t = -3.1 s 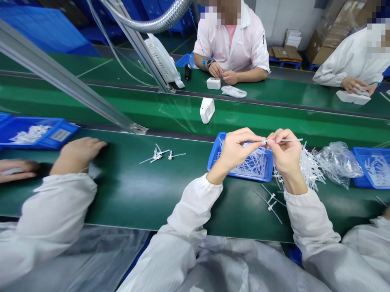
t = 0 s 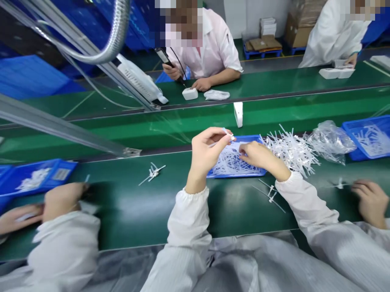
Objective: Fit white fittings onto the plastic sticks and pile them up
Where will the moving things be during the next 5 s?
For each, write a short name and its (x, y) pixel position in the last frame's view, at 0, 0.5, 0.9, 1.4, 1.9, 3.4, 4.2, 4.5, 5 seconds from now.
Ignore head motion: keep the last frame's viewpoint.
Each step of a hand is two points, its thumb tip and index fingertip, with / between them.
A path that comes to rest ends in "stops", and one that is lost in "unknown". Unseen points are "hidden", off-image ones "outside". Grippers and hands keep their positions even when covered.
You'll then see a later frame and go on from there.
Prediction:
white plastic fitting: (232, 137) (232, 138) (236, 138) (240, 138) (242, 141) (242, 140) (278, 131) hidden hidden
thin translucent plastic stick: hidden hidden (265, 130) (259, 132) (259, 136) (261, 134) (294, 114) hidden hidden
left hand: (234, 136)/(229, 135) (234, 136)/(230, 135) (239, 139)/(236, 136) (241, 142)/(238, 139) (243, 142)/(240, 140) (247, 143)/(243, 141) (217, 139)/(219, 135) (165, 161)/(163, 158) (171, 147)/(171, 147)
right hand: (241, 156)/(240, 154) (240, 156)/(238, 157) (246, 135)/(257, 132) (243, 135)/(254, 133) (242, 135)/(253, 134) (239, 139)/(256, 138) (275, 125)/(285, 112) (324, 110)/(337, 98) (243, 158)/(240, 159)

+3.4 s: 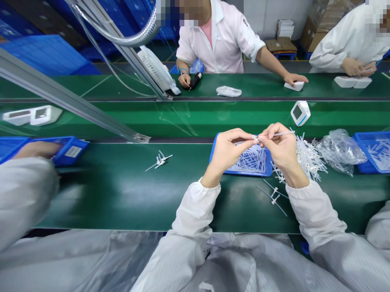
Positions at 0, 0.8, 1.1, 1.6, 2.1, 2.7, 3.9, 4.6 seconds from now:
white plastic fitting: (256, 139) (294, 134) hidden hidden hidden hidden hidden hidden
thin translucent plastic stick: (276, 135) (314, 119) hidden hidden hidden hidden hidden hidden
white plastic fitting: hidden hidden hidden (180, 137) (240, 129) (252, 137) (256, 138) (256, 136)
thin translucent plastic stick: hidden hidden hidden hidden (255, 128) (277, 131) stops
left hand: (261, 142)/(256, 140) (231, 135)/(233, 131) (174, 151)/(172, 148) (182, 138)/(182, 138) (240, 126)/(236, 127) (254, 135)/(253, 132) (258, 138)/(253, 138) (258, 137)/(254, 137)
right hand: (254, 138)/(269, 139) (293, 127)/(304, 116) (345, 118)/(360, 108) (250, 157)/(246, 157) (253, 135)/(252, 136) (258, 134)/(264, 133) (259, 134)/(266, 135) (258, 133)/(267, 135)

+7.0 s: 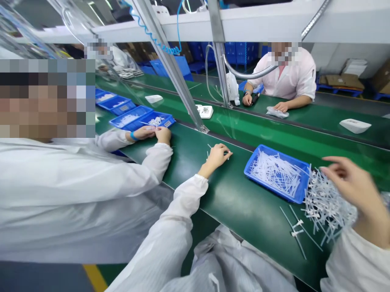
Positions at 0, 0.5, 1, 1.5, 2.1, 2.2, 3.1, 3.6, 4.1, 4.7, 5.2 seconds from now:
white plastic fitting: (225, 152) (299, 148) (281, 147) (284, 151) (312, 159) (315, 159) (310, 161) (317, 168) hidden hidden hidden
thin translucent plastic stick: hidden hidden (314, 155) (313, 163) (324, 166) (324, 166) (321, 167) (329, 166) hidden hidden hidden
white plastic fitting: (210, 158) (210, 158) (210, 158) (210, 158) (210, 158) (210, 158) (210, 158) (210, 158) (212, 159) (287, 144) (293, 152)
left hand: (233, 152)/(231, 153) (302, 161)/(301, 149) (294, 151)/(292, 160) (296, 157)/(294, 160) (301, 162)/(299, 161) (303, 164)/(299, 160) (303, 167)/(300, 164) (285, 154)/(285, 149) (215, 160)/(212, 158) (282, 148)/(278, 148) (292, 153)/(289, 152)

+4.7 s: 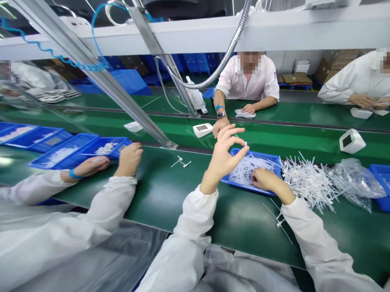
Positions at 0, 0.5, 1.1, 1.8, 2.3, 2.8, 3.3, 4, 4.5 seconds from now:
white plastic fitting: (246, 144) (256, 150) (265, 156) (264, 156) (265, 160) (273, 158) hidden hidden hidden
thin translucent plastic stick: hidden (278, 154) (287, 151) (282, 155) (283, 157) (291, 150) hidden hidden hidden
white plastic fitting: (185, 165) (185, 165) (185, 165) (185, 165) (185, 165) (185, 165) (186, 165) (244, 140) (250, 147)
left hand: (247, 148)/(244, 149) (257, 151)/(256, 150) (267, 158)/(266, 157) (266, 158)/(265, 157) (267, 161)/(264, 159) (260, 153)/(261, 152) (195, 163)/(193, 163) (245, 140)/(245, 140) (251, 146)/(250, 145)
right hand: (255, 182)/(253, 183) (272, 153)/(274, 153) (269, 153)/(276, 153) (265, 154)/(274, 156) (265, 158)/(275, 159) (277, 153)/(282, 147) unknown

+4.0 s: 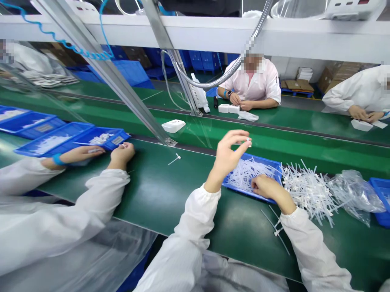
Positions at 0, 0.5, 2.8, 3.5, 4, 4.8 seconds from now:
white plastic fitting: (178, 157) (178, 157) (177, 157) (236, 142) (259, 152) (274, 160)
thin translucent plastic stick: hidden hidden hidden hidden (277, 165) (289, 162)
left hand: (250, 143)/(250, 143) (256, 150)/(254, 149) (185, 158)/(183, 155) (239, 142)/(237, 139) (264, 156)/(262, 153) (274, 162)/(271, 160)
right hand: (257, 190)/(254, 189) (264, 175)/(261, 175) (308, 160)/(311, 151) (253, 185)/(254, 187) (274, 167)/(271, 169) (274, 159)/(279, 160)

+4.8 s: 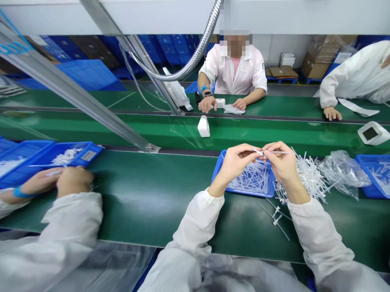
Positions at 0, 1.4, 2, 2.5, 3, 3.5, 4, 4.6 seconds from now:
thin translucent plastic stick: (278, 152) (278, 153) (279, 152) (280, 153) (280, 153) (282, 154) (282, 154) (270, 156)
left hand: (264, 154)/(261, 152) (262, 155)/(260, 154) (264, 157)/(260, 156) (263, 157)/(260, 156) (264, 156)/(261, 155) (266, 158)/(261, 157) (260, 160)/(256, 159) (260, 159)/(253, 156)
right hand: (263, 151)/(269, 151) (261, 151)/(269, 150) (260, 153)/(269, 153) (262, 154)/(269, 153) (263, 154)/(271, 154) (261, 158)/(270, 157) (267, 160)/(272, 153) (274, 160)/(278, 156)

